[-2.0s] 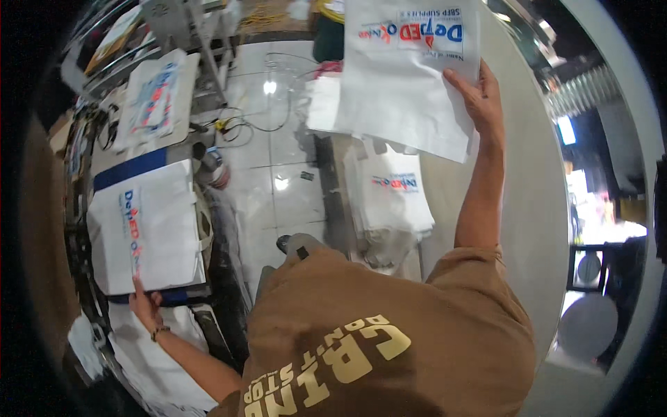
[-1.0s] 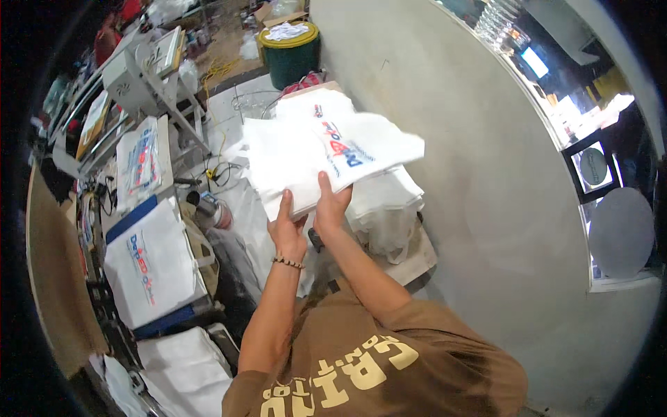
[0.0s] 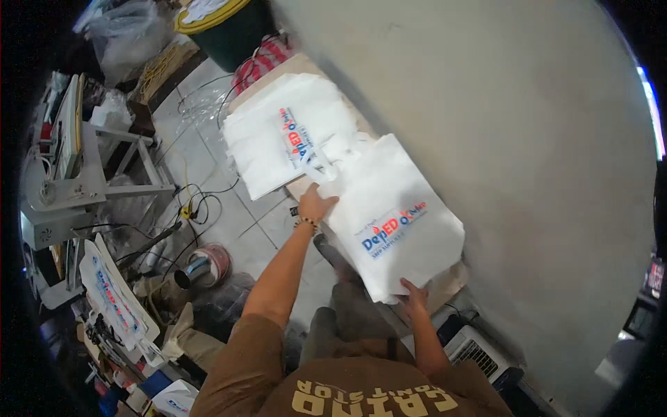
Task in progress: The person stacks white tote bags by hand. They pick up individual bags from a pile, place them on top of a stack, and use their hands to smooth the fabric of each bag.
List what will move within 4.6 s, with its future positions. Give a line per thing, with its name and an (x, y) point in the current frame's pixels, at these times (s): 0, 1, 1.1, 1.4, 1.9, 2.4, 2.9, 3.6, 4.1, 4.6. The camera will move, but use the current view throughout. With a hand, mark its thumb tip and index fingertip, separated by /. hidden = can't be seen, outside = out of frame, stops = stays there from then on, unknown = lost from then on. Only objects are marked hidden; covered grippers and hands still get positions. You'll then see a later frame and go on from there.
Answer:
white printed tote bag: (394, 219) (410, 189) (410, 189) (410, 189) hidden hidden hidden hidden hidden hidden
white printed tote bag: (287, 130) (332, 79) (329, 88) (408, 241) (397, 217) (392, 219) (396, 212) stops
white printed tote bag: hidden (290, 129) (290, 129) (290, 129) (290, 129) (290, 129) (286, 128) (287, 120) (276, 121) (266, 108)
left hand: (339, 195)/(320, 184) (306, 134)/(310, 128) (322, 157)/(329, 150) (368, 248)/(375, 241) (398, 267)/(401, 239) (382, 240)/(382, 224) (288, 171)/(292, 163) (266, 147)/(267, 144) (272, 168)/(272, 161) (288, 117)/(284, 91)
right hand: (401, 278)/(410, 279) (416, 280)/(438, 274) (415, 280)/(438, 273) (438, 276)/(427, 266) (449, 280)/(428, 270) (418, 280)/(436, 278) (422, 284)/(444, 283) (440, 269)/(450, 273) (311, 123)/(330, 121) (334, 130)/(347, 121)

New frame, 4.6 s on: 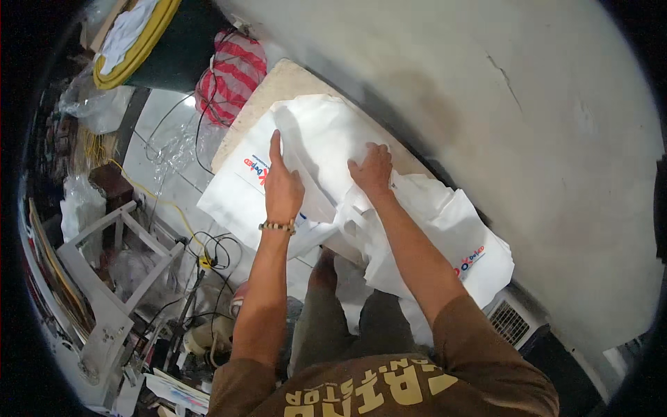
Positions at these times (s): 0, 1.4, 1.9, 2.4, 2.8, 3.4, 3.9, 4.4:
white printed tote bag: (261, 182) (261, 185) (263, 186) (263, 184) (262, 187) (250, 201) (241, 348) (437, 251)
left hand: (292, 174)/(272, 137) (296, 172)/(284, 167) (306, 169)/(303, 160) (297, 166)/(287, 170) (303, 158)/(294, 167) (211, 181)/(203, 183) (245, 387)/(229, 366) (486, 301)/(491, 282)
right hand: (351, 158)/(363, 142) (324, 201)/(324, 194) (351, 160)/(358, 150) (351, 155)/(356, 147) (345, 161)/(349, 152) (369, 241)/(370, 237) (357, 336)/(346, 302) (496, 284)/(477, 268)

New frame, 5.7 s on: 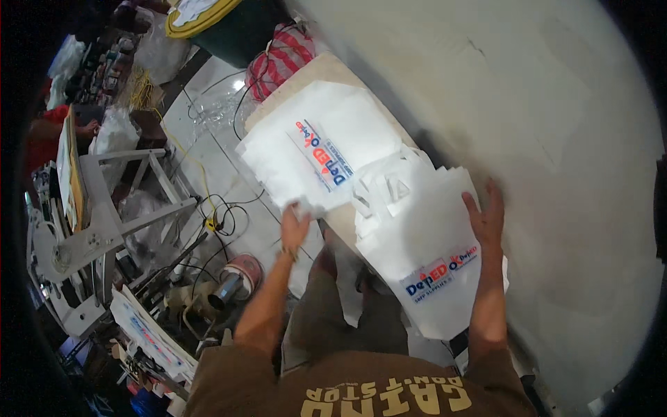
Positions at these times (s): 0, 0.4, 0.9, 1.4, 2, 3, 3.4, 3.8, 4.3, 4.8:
pile of white printed tote bags: (318, 146) (325, 151) (310, 135) (299, 130) (306, 131) (303, 136) (299, 136) (299, 133) (302, 135) (307, 133)
left hand: (307, 209)/(295, 198) (297, 143)/(277, 115) (271, 113)/(267, 92) (357, 119)/(335, 111) (300, 130)/(305, 100) (306, 123)/(308, 113) (317, 124)/(314, 123) (311, 127)/(312, 112) (296, 116)/(294, 99) (305, 122)/(306, 102)
right hand: (457, 195)/(480, 175) (371, 141)/(394, 116) (358, 130)/(374, 110) (349, 143)/(353, 123) (353, 142)/(370, 133) (347, 143)/(354, 134) (327, 146)/(333, 138) (344, 141)/(354, 132) (344, 135)/(355, 130) (363, 141)/(376, 132)

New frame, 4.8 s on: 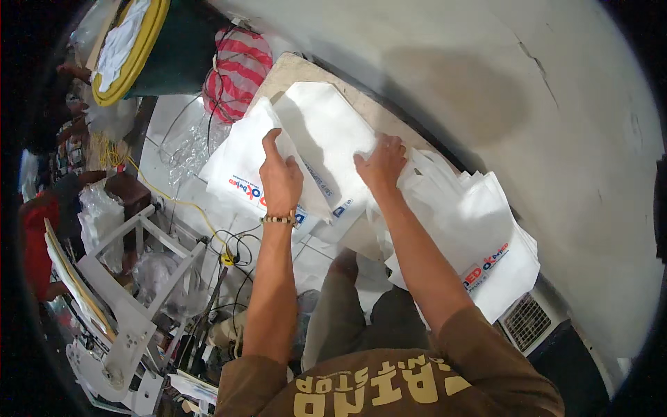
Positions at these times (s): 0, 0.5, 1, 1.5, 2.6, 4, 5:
pile of white printed tote bags: (294, 165) (294, 163) (293, 164) (296, 162) (292, 179) (334, 281) (466, 257)
left hand: (288, 158)/(280, 132) (300, 156)/(293, 146) (295, 165)/(292, 131) (290, 160)/(288, 144) (283, 204)/(271, 191) (310, 290)/(337, 263) (419, 279)/(399, 267)
right hand: (361, 151)/(373, 137) (326, 185)/(332, 180) (357, 163)/(366, 155) (322, 195)/(325, 183) (342, 159)/(347, 148) (370, 320)/(376, 298) (518, 221)/(537, 201)

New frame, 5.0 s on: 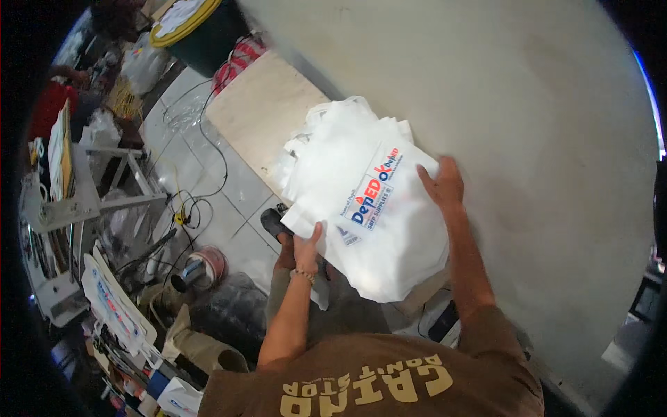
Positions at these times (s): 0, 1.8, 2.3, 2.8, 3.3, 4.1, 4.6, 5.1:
pile of white printed tote bags: (367, 203) (359, 200) (378, 215) (360, 205) stops
left hand: (321, 222)/(309, 218) (319, 191)/(296, 199) (350, 231)/(313, 227) (360, 201)/(347, 173) (348, 177)/(329, 151) (368, 308)/(362, 296) outside/(301, 415) outside
right hand: (417, 171)/(439, 159) (383, 151)/(400, 136) (392, 195)/(414, 161) (384, 241)/(401, 214) (422, 249)/(453, 247) (398, 248)/(406, 229) (304, 310)/(293, 301) (331, 392)/(320, 389)

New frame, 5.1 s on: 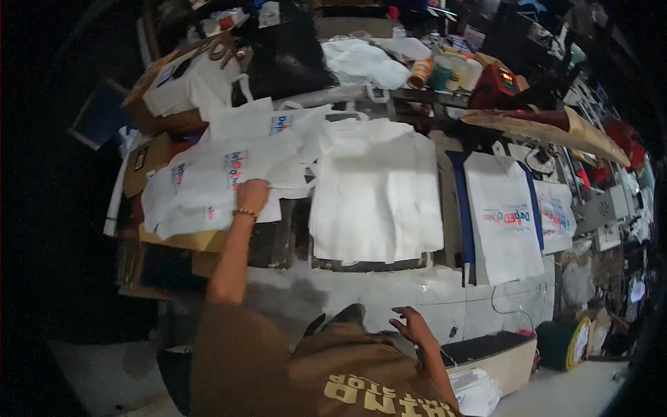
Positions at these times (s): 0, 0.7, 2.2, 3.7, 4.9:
white printed tote bag: (231, 172) (414, 205) (390, 210) (397, 206) (529, 344)
left hand: (262, 187)/(261, 183) (358, 224)/(374, 226) (365, 233)/(367, 229) (386, 267)/(391, 263) (396, 325)/(400, 318)
right hand: (391, 319)/(395, 307) (463, 233)/(438, 222) (411, 262)/(424, 244) (408, 260)/(423, 241) (479, 363)/(494, 354)

